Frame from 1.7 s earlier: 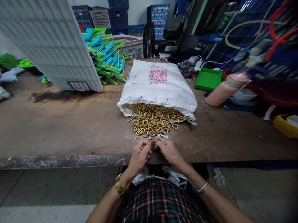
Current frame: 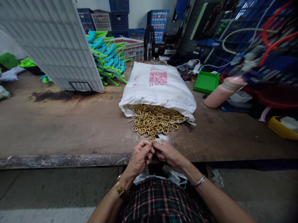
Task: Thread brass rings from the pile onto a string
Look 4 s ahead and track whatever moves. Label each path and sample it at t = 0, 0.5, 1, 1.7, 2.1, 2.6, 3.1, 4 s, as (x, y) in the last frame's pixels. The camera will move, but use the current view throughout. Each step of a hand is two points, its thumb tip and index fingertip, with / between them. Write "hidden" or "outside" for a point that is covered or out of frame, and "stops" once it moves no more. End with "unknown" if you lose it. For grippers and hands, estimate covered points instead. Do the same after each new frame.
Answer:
right hand: (152, 142)/(154, 150) (151, 143)/(152, 144) (150, 145)/(152, 148) (153, 144)/(152, 147) (152, 143)/(150, 145) (151, 143)/(150, 147) (149, 144)/(148, 145) (155, 140)/(154, 146)

